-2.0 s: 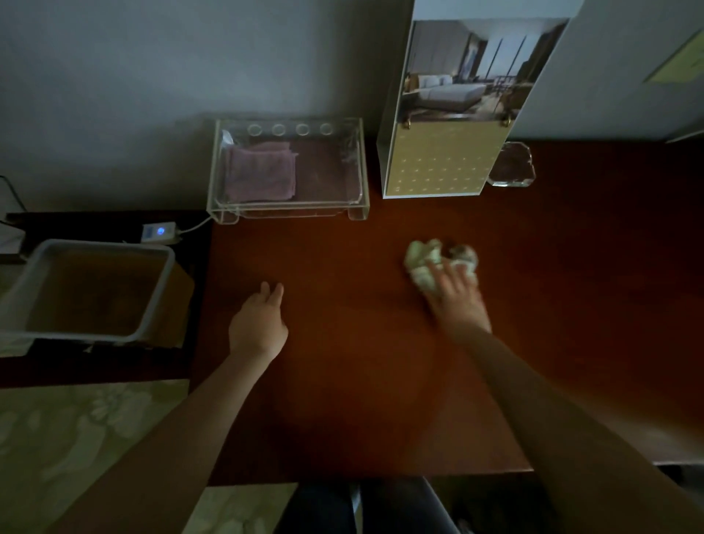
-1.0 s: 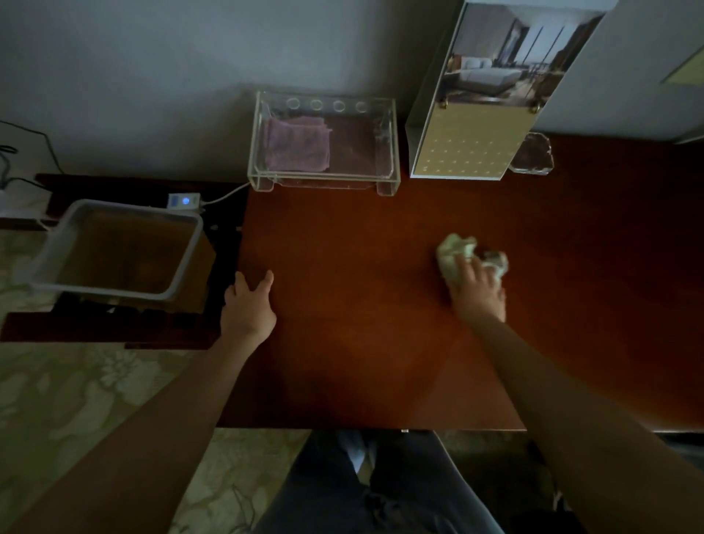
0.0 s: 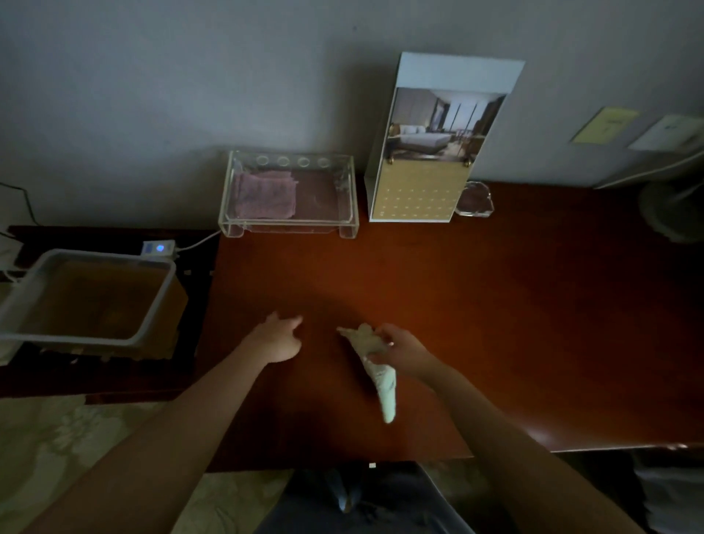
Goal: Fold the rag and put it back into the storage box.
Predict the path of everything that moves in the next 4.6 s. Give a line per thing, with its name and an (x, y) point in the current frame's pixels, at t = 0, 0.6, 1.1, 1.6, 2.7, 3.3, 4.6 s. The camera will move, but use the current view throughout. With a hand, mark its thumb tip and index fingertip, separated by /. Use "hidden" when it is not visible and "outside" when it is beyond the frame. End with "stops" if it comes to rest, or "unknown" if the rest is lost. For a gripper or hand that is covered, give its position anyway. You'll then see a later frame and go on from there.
light green rag: (375, 366) (409, 329) (413, 332) (427, 326) (386, 311) (389, 317) (402, 341)
left hand: (296, 338)/(296, 311) (388, 296)/(382, 270) (396, 298)/(393, 311) (413, 284)/(419, 292) (344, 305)/(340, 280) (339, 315)/(340, 311) (343, 278)/(341, 269)
right hand: (369, 353)/(368, 338) (407, 318)/(403, 307) (441, 303)/(447, 304) (423, 305)/(435, 300) (440, 306)/(434, 298) (427, 305)/(426, 303) (470, 276)/(468, 277)

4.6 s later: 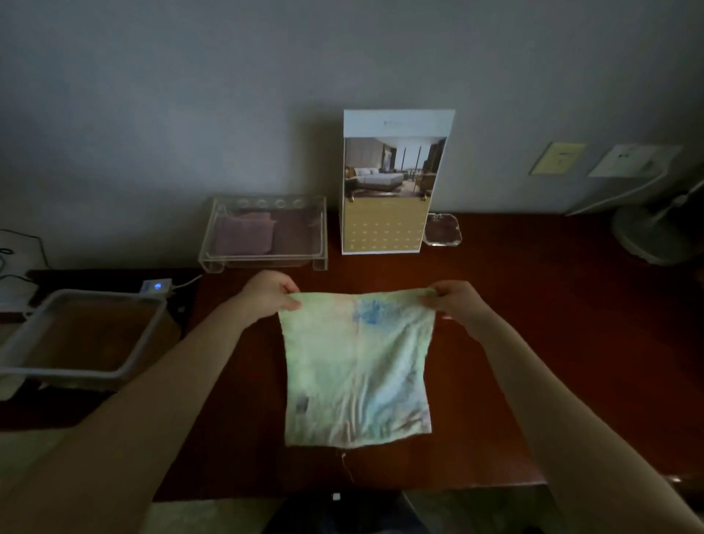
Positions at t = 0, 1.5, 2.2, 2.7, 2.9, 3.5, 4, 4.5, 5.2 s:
light green rag: (356, 367) (354, 377) (354, 380) (355, 367) (355, 366) (353, 364) (366, 335) (370, 295) (360, 340)
left hand: (299, 306)/(300, 298) (293, 413)/(297, 415) (299, 355)/(289, 340) (299, 335)/(293, 332) (297, 333)/(294, 330) (319, 342)/(315, 327) (340, 340)/(340, 334) (347, 272)/(355, 264) (339, 289)/(335, 286)
right hand: (422, 302)/(420, 302) (413, 389)/(407, 382) (414, 347)/(411, 324) (413, 327)/(415, 322) (416, 329)/(415, 321) (348, 347)/(338, 311) (361, 289)/(364, 289) (404, 260)/(406, 273) (393, 299)/(394, 304)

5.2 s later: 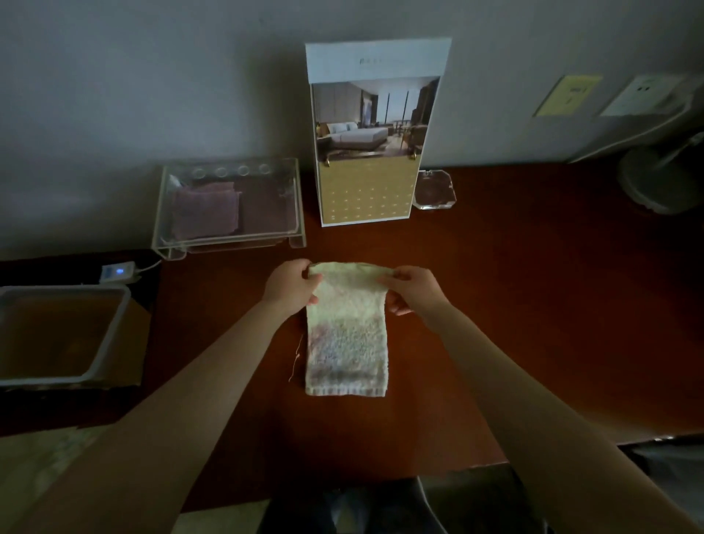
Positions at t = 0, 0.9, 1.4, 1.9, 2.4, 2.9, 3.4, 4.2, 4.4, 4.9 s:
light green rag: (348, 328) (347, 357) stops
clear plastic storage box drawer: (230, 211) (230, 211) (230, 211) (230, 211) (230, 211) (229, 210) (231, 214) (231, 261) (232, 275) (232, 287)
left hand: (320, 273)/(315, 269) (314, 393)/(323, 377) (321, 377)/(328, 324) (323, 384)/(316, 321) (240, 315)/(227, 301) (186, 246)/(192, 253) (200, 247)/(205, 252) (192, 294)/(201, 305) (192, 312)/(202, 322) (189, 326)/(199, 335)
right hand: (382, 281)/(384, 285) (379, 383)/(385, 374) (381, 362)/(381, 347) (366, 375)/(366, 321) (317, 315)/(316, 308) (271, 239)/(281, 248) (260, 245)/(272, 246) (278, 290)/(269, 300) (279, 302)/(270, 312) (277, 315)/(277, 320)

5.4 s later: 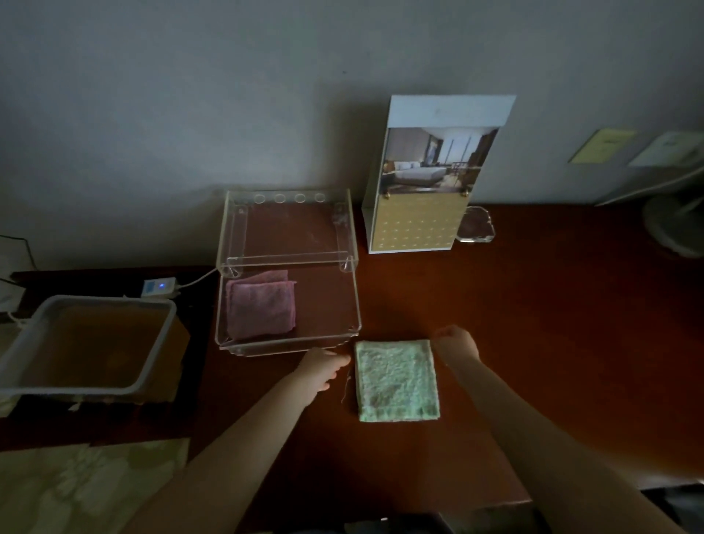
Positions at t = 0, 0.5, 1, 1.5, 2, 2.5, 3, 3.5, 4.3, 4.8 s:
light green rag: (396, 380) (399, 380) (367, 315) (312, 299) (319, 301) (319, 300) (314, 228) stops
clear plastic storage box drawer: (288, 307) (288, 307) (288, 307) (288, 307) (288, 307) (288, 307) (291, 307) (287, 259) (287, 230) (287, 229)
left hand: (350, 359)/(341, 360) (384, 366)/(383, 362) (339, 296)/(343, 293) (281, 297)/(278, 287) (289, 301)/(283, 290) (245, 310)/(238, 291) (228, 319)/(231, 332) (223, 279)/(227, 281) (226, 251)/(233, 254) (229, 253)/(234, 254)
right hand: (433, 343)/(430, 339) (416, 361)/(422, 364) (398, 295)/(406, 284) (341, 280)/(346, 279) (355, 295)/(349, 272) (345, 291)/(353, 273) (339, 317)/(349, 327) (340, 289)/(342, 286) (342, 249)/(347, 256) (341, 249)/(344, 251)

